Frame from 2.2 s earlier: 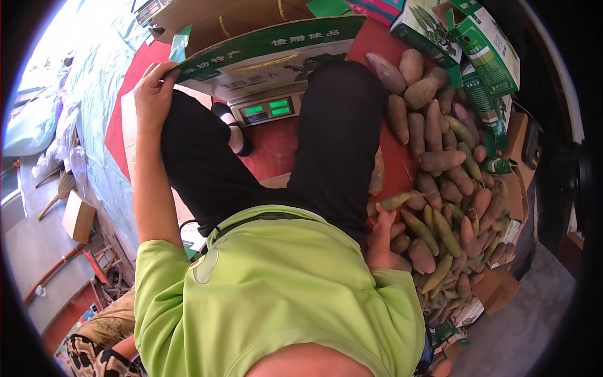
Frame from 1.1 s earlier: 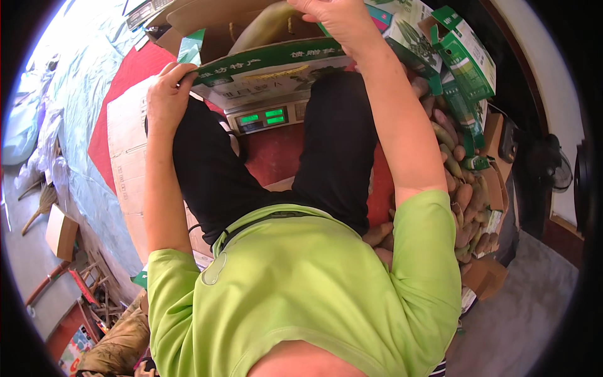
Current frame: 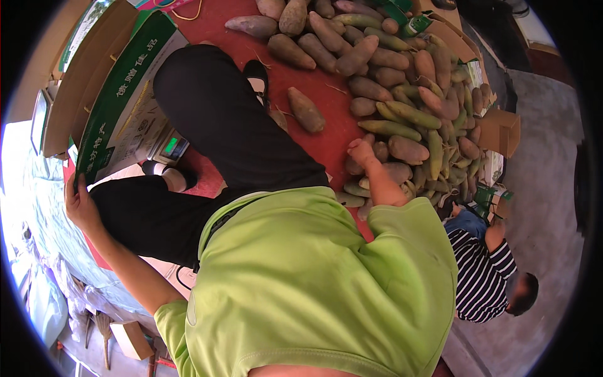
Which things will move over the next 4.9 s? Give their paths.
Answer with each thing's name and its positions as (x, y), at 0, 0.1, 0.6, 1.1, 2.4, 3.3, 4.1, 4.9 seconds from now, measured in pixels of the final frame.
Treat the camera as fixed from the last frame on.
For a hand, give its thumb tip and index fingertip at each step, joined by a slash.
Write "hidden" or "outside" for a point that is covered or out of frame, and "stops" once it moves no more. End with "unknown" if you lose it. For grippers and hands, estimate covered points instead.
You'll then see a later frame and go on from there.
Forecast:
long green radish: (388, 129) (388, 129) (388, 129) (388, 129) (325, 23) (98, 114) hidden hidden
right hand: (348, 151)/(349, 146) (357, 143)/(357, 138) (393, 129)/(397, 122) (405, 134)/(419, 127) (361, 22)/(377, 4) outside (325, 136)/(327, 133) (329, 114)/(337, 114)

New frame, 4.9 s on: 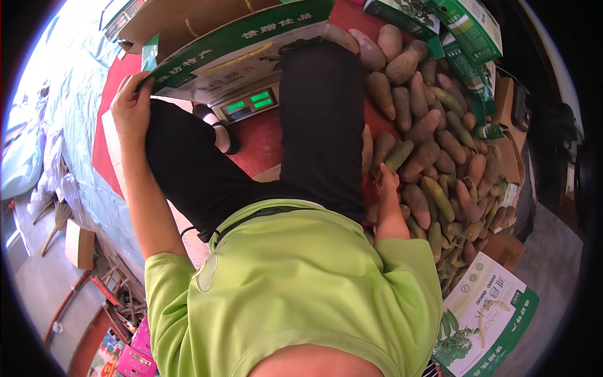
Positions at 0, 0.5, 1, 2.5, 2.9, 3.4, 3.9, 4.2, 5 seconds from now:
green and white cardboard gift box: (231, 49) (229, 47) (227, 48) (233, 52) (232, 51) (231, 49) (226, 45) (224, 43) (218, 40)
thick green radish: (398, 156) (401, 129) outside hidden hidden hidden hidden hidden hidden
slender green radish: (378, 173) (378, 173) (378, 173) (378, 173) (378, 173) (391, 158) (365, 95) outside hidden
right hand: (381, 164)/(386, 167) (395, 140)/(390, 139) (392, 20)/outside (377, 186)/(384, 184) (376, 175)/(379, 179) (387, 170)/(386, 177) (409, 128)/(406, 127) (383, 16)/(383, 3) (362, 178)/(364, 176)

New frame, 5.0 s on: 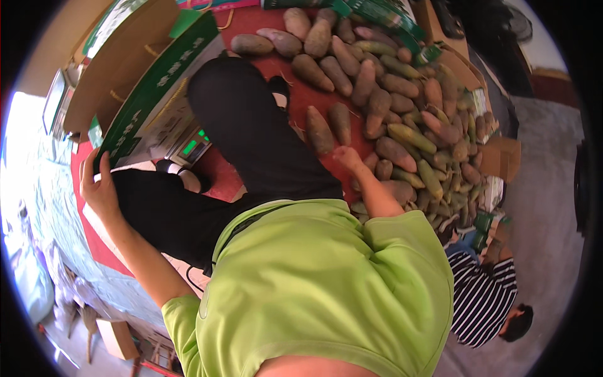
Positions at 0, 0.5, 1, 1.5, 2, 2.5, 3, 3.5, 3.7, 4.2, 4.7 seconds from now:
green and white cardboard gift box: (146, 94) (150, 84) (148, 88) (151, 95) (156, 95) (156, 91) (157, 94) (158, 103) (155, 103) (151, 98) (149, 102)
stubby brown radish: hidden hidden hidden hidden (379, 160) (353, 58) (144, 47) hidden hidden hidden hidden
left hand: (102, 155)/(96, 148) (102, 149)/(97, 144) (103, 151)/(97, 146) (107, 149)/(100, 145) (111, 146)/(104, 143) (113, 144)/(108, 143) (113, 146)/(105, 143) (111, 147)/(104, 145) (111, 148)/(104, 144) (105, 152)/(98, 147) (105, 155)/(100, 150)
right hand: (334, 157)/(335, 154) (370, 176)/(372, 170) (378, 172)/(393, 163) (375, 176)/(389, 163) (372, 166)/(385, 149) (363, 67)/(389, 43) outside (335, 85)/(339, 77) (353, 128)/(356, 122) (348, 152)/(352, 148) (368, 127)/(384, 125)

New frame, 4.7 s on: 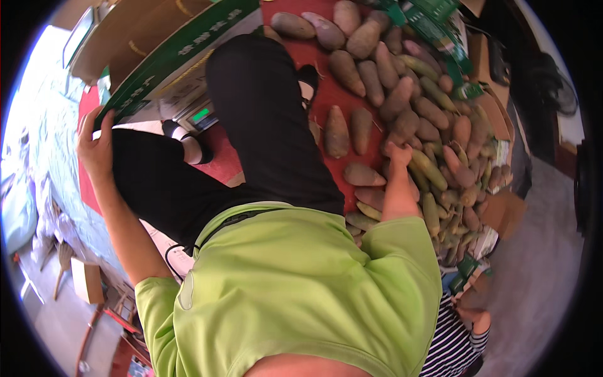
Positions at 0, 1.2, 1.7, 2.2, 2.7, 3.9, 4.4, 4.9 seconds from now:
green and white cardboard gift box: (165, 64) (174, 56) (173, 58) (175, 64) (174, 66) (169, 55) (169, 55) (174, 54)
large reddish-brown radish: (402, 130) (375, 89) outside hidden hidden hidden (173, 56) (173, 56)
left hand: (107, 112)/(103, 107) (118, 107)/(111, 104) (117, 106)/(110, 102) (116, 108)/(110, 105) (113, 108)/(107, 104) (76, 119)/(86, 108) (68, 128)/(79, 116) (97, 91)/(115, 93)
right hand: (387, 142)/(402, 144) (375, 105)/(381, 95) outside outside (357, 146)/(358, 141) (341, 122)/(341, 117) outside outside

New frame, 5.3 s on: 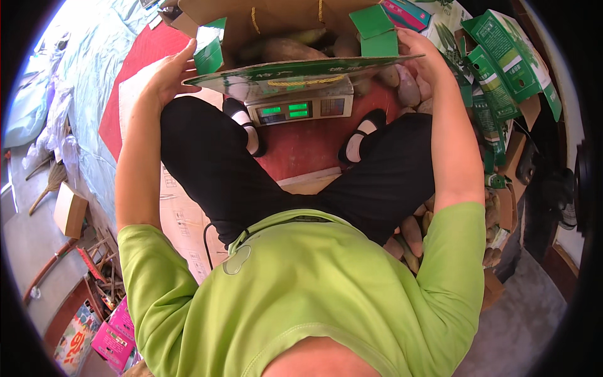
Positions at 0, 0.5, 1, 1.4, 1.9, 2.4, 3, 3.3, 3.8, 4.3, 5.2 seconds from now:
green and white cardboard gift box: (297, 55) (296, 55) (289, 46) (220, 51) (144, 166) (176, 219) (169, 216) (169, 216) (171, 216) (178, 226) (184, 238)
left hand: (197, 40)/(206, 56) (204, 40)/(209, 52) (195, 39)/(209, 51) (140, 76)/(163, 72) (119, 210)/(132, 199) (153, 253)/(162, 243) (143, 166)/(135, 155) (226, 113)/(223, 107) (222, 164)/(217, 160) (236, 188)/(230, 184) (259, 203)/(260, 204)
right hand: (398, 28)/(386, 29) (395, 19)/(383, 27) (397, 8)/(385, 14) outside (147, 122)/(166, 99) (188, 176)/(185, 160) (322, 26)/(321, 20) (342, 61)/(339, 49) (343, 66)/(339, 52) (352, 66)/(346, 53) (359, 61)/(352, 50)

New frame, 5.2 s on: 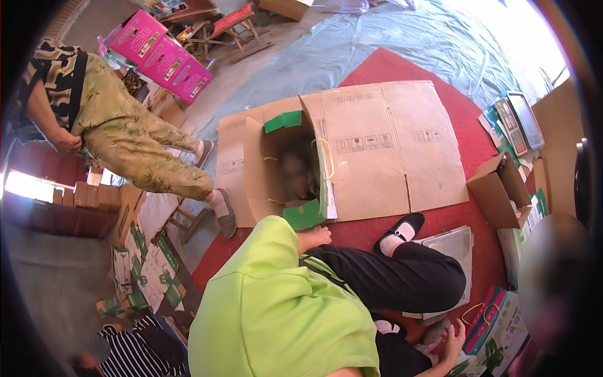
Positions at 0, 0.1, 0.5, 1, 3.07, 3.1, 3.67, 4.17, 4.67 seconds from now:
left hand: (326, 243)/(322, 242) (329, 238)/(330, 237) (325, 229)/(332, 217) (347, 244)/(348, 231) (405, 263)/(400, 271) (404, 261)/(399, 269) (390, 247)/(392, 254) (396, 216)/(397, 221) (452, 290)/(464, 285)
right hand: (451, 328)/(457, 319) (452, 328)/(457, 321) (451, 325)/(458, 318) (453, 326)/(460, 319) (449, 334)/(457, 325) (449, 334)/(458, 325) (447, 335)/(456, 328) (455, 338)/(464, 332) outside

